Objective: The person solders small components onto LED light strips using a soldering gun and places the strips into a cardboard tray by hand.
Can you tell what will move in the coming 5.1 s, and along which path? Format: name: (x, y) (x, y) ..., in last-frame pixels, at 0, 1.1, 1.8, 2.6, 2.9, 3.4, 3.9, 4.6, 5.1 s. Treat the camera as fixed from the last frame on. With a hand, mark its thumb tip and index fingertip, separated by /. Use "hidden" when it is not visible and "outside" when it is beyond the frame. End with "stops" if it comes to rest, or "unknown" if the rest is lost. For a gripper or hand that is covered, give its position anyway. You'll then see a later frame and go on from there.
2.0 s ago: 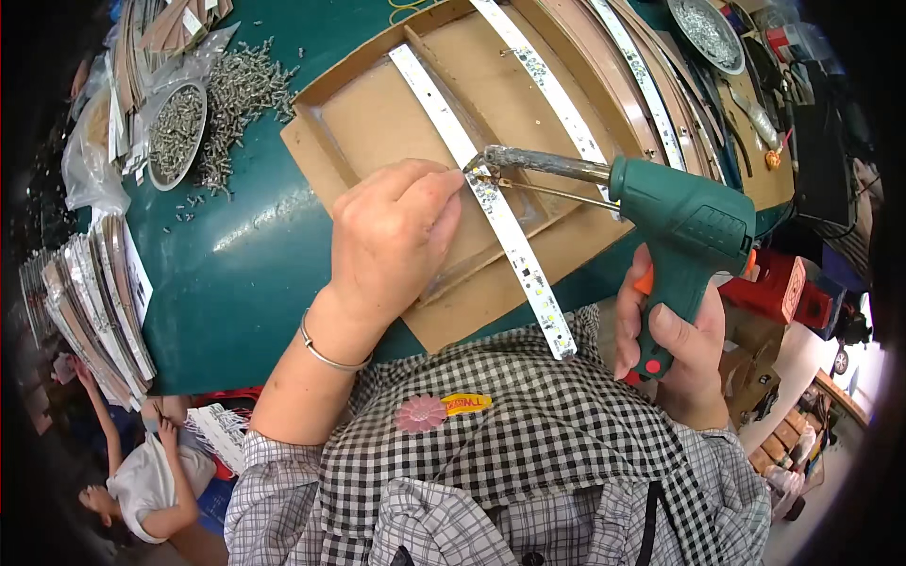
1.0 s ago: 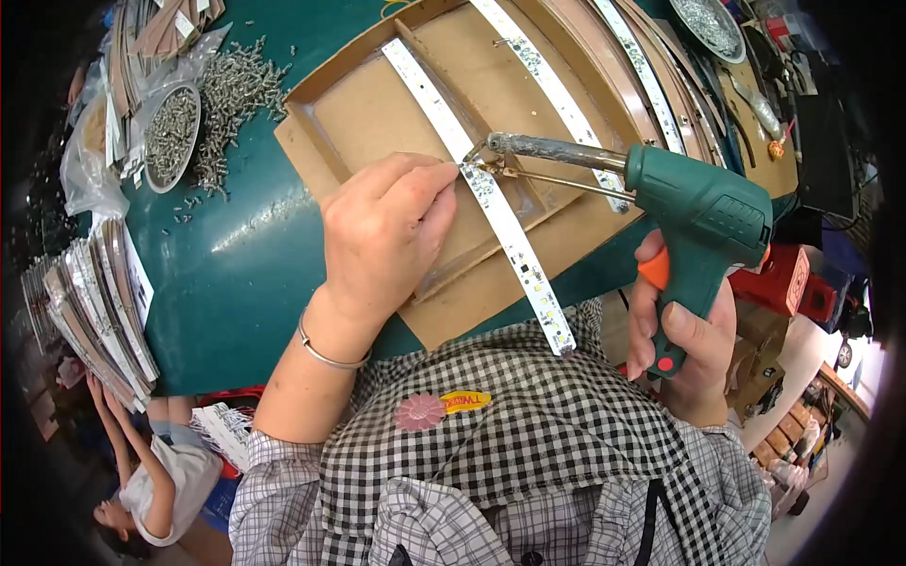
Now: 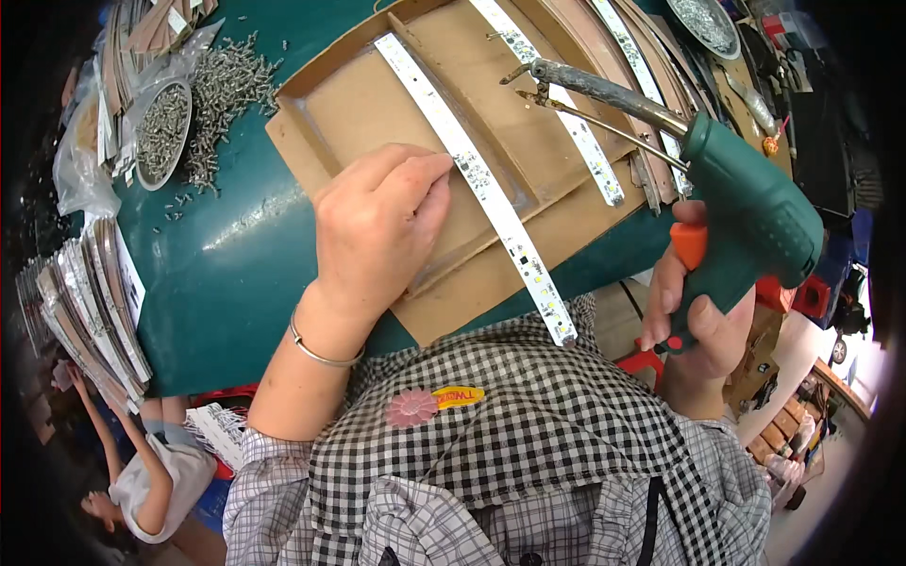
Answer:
green soldering gun: (743, 195) (692, 215) (698, 208) (691, 212) (680, 209) (732, 187) (842, 186) (774, 141) (761, 138)
white LED strip: (483, 184) (484, 182) (481, 186) (484, 184) (484, 185) (483, 185) (494, 184) (490, 66) (485, 62)
left hand: (434, 169)/(446, 161) (436, 170)/(438, 163) (436, 170)/(441, 163) (439, 172)/(441, 168) (440, 175)/(443, 171) (436, 174)/(445, 167) (499, 299)/(529, 268) (559, 249)/(595, 221) (498, 196)/(550, 168)
right hand: (704, 308)/(679, 195) (661, 319)/(654, 218) (680, 304)/(661, 206) (666, 316)/(657, 216) (647, 309)/(641, 225) (703, 293)/(671, 189) (831, 234)/(804, 155) (728, 168)/(751, 163) (705, 163)/(735, 146)

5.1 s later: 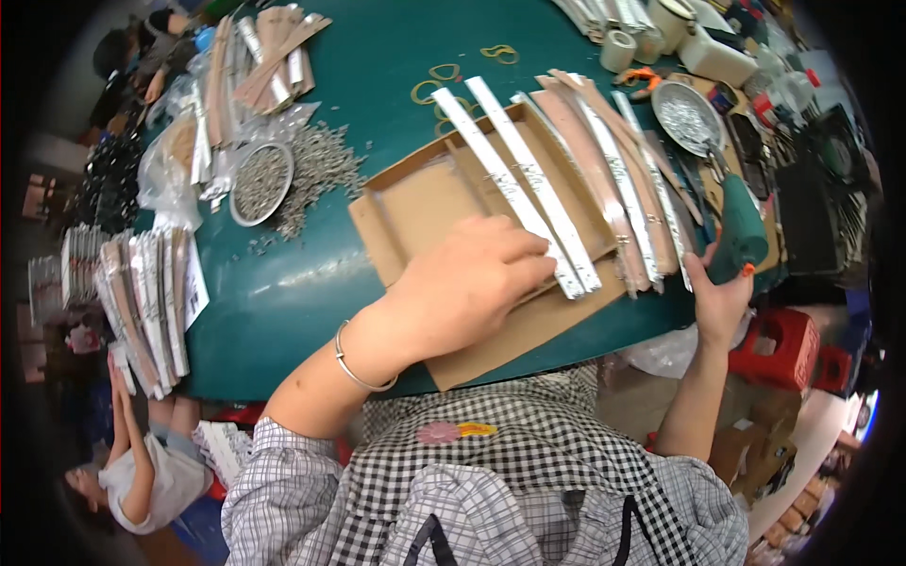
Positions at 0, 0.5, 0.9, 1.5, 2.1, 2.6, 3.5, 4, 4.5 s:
green soldering gun: (739, 224) (797, 237) (772, 276) (633, 310) (602, 286) (590, 313) (651, 295) (662, 294) (679, 291)
white LED strip: (661, 191) (702, 216) (609, 242) (485, 278) (485, 278) (487, 280) (491, 284) stops
small metal component: hidden hidden hidden (491, 300) (522, 335) (469, 264) stops
left hand: (510, 281)/(546, 263) (357, 193)/(353, 184) (343, 197)/(334, 192) (481, 302)/(478, 290) (511, 346)/(511, 334) (450, 273)/(454, 266) (458, 269)/(467, 263) stops
right hand: (689, 255)/(717, 236) (750, 287)/(765, 241) (687, 370)/(726, 276) (556, 357)/(575, 303) (531, 335)/(535, 320) (526, 353)/(527, 335) (573, 361)/(601, 287) (600, 352)/(626, 284) (633, 371)/(641, 303)

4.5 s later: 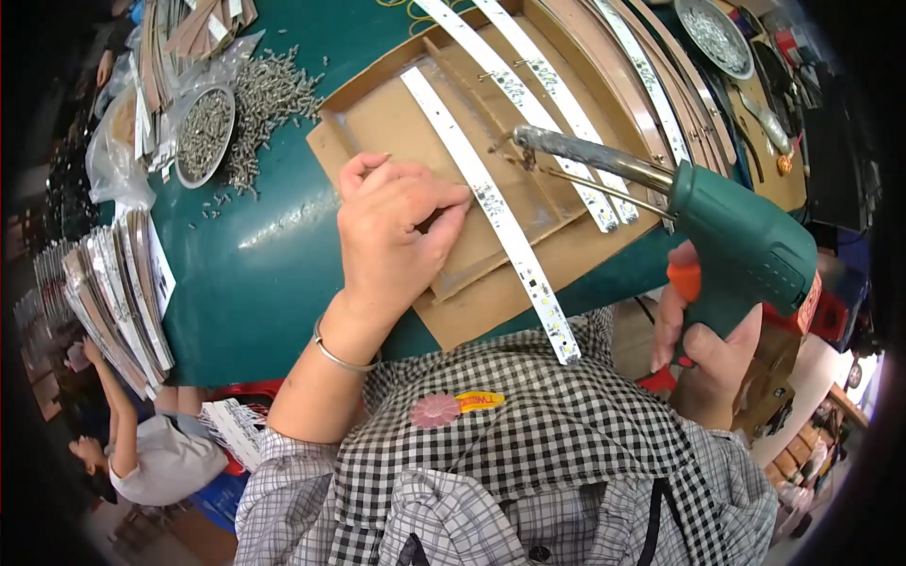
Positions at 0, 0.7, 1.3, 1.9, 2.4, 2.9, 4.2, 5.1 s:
green soldering gun: (736, 233) (691, 226) (758, 224) (688, 163) (662, 253) (723, 297) (794, 217) (713, 109)
white LED strip: (531, 108) (531, 108) (531, 108) (523, 73) (485, 106) (170, 309) (170, 401) (170, 401)
white LED strip: (563, 99) (563, 99) (563, 99) (555, 75) (512, 71) (194, 257) (203, 314) (203, 314)
white LED strip: (498, 212) (504, 209) (498, 211) (498, 206) (498, 206) (498, 206) (498, 206) (217, 296)
left hand: (456, 200)/(459, 197) (457, 198)/(462, 198) (456, 201)/(458, 197) (518, 253)/(520, 207) (550, 190)/(564, 165) (230, 302)/(236, 279) (397, 283)/(403, 257) (280, 358)/(297, 344)
right hand: (684, 332)/(685, 240) (661, 324)/(652, 272) (675, 292)/(697, 206) (609, 217)/(644, 183) (560, 292)/(599, 237) (627, 295)/(683, 260) (728, 232)/(760, 218) (701, 146)/(731, 111)

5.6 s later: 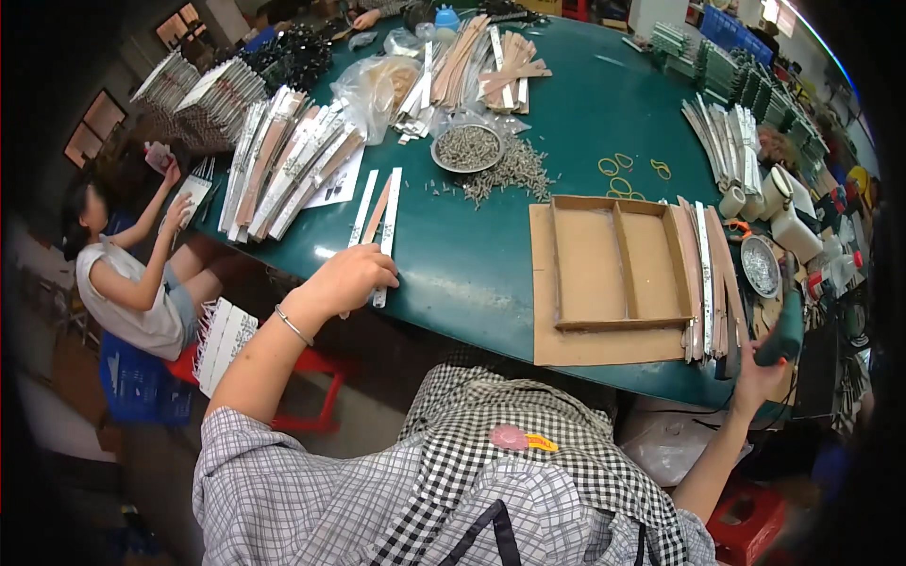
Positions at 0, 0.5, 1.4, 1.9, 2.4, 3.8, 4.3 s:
green soldering gun: (783, 333) (678, 374) (693, 288) (664, 284) (662, 284) (701, 332) (697, 325)
white LED strip: hidden (624, 282) (607, 288) (607, 288) (606, 286) (598, 300) (598, 302)
small metal component: hidden hidden (581, 277) (620, 302) hidden (590, 285) (590, 286)
left hand: (370, 285)/(388, 284) (399, 205)/(406, 195) (567, 274)/(571, 265) (613, 300)/(614, 296) (588, 296)/(598, 287) (578, 289)/(583, 285) (578, 289)/(583, 286)
right hand: (748, 340)/(766, 329) (662, 371)/(682, 349) (643, 322)/(670, 283) (622, 314)/(631, 294) (618, 311)/(631, 295) (675, 372)/(680, 346) (680, 360)/(668, 349)

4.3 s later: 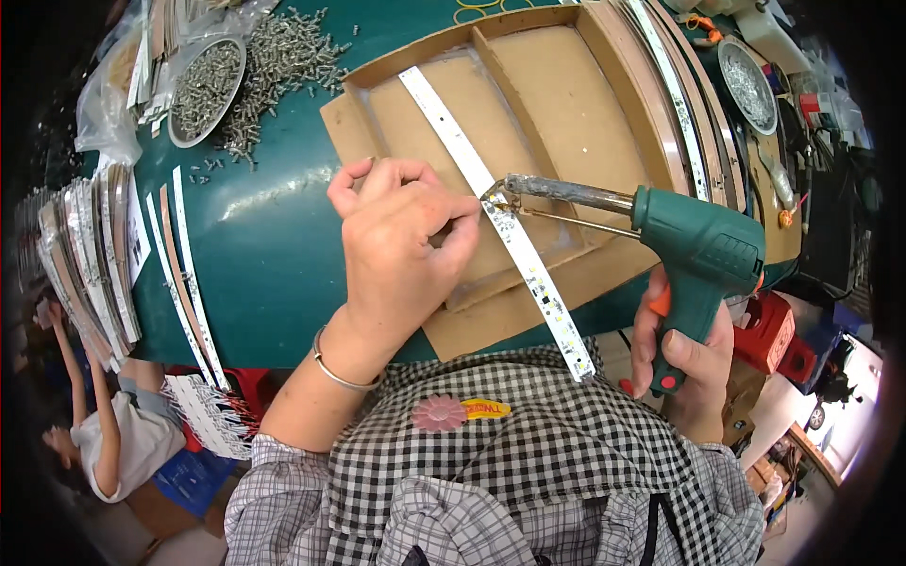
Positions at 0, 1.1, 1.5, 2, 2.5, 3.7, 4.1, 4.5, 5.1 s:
green soldering gun: (697, 246) (699, 244) (718, 241) (708, 247) (724, 234) (736, 240) (733, 246) (707, 256) (714, 248)
right hand: (673, 342)/(647, 275) (677, 338)/(654, 271) (692, 334)/(667, 259) (674, 344)/(663, 276) (698, 327)/(676, 251) (694, 334)/(684, 247) (691, 346)/(680, 257) (662, 353)/(660, 273) (676, 344)/(666, 258)

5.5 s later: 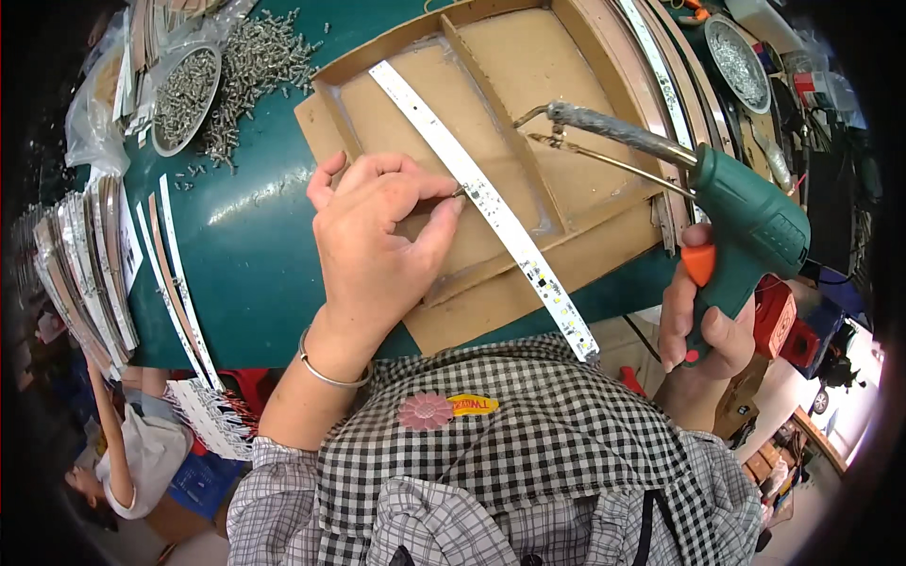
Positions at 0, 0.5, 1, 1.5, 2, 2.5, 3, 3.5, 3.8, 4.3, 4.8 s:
green soldering gun: (747, 215) (709, 242) (714, 229) (801, 211) (822, 166) (752, 136) (830, 195) (733, 194) (688, 204) (696, 205) (723, 213)
white LED strip: (491, 207) (493, 205) (493, 204) (493, 205) (492, 207) (284, 238) (203, 303) (206, 312) (206, 312) (212, 314) (452, 195)
white LED strip: hidden hidden hidden hidden hidden hidden (709, 86) (551, 138) (525, 147) (519, 148) (550, 142)
left hand: (447, 203)/(445, 193) (449, 199)/(447, 193) (452, 200)/(449, 197) (433, 209)/(431, 190) (550, 336)/(585, 313) (388, 426)/(397, 385) (254, 380)/(262, 366) (197, 300)/(199, 279) (173, 274)/(165, 271) (231, 344)/(233, 358) (452, 239)/(460, 253)
right hand: (716, 309)/(686, 216) (667, 341)/(656, 252) (665, 336)/(652, 249) (784, 290)/(750, 201) (778, 162)/(786, 152) (715, 171)/(740, 158) (752, 208)/(787, 172) (638, 256)/(684, 187) (597, 259)/(639, 196) (595, 252)/(653, 189) (615, 250)/(669, 193)

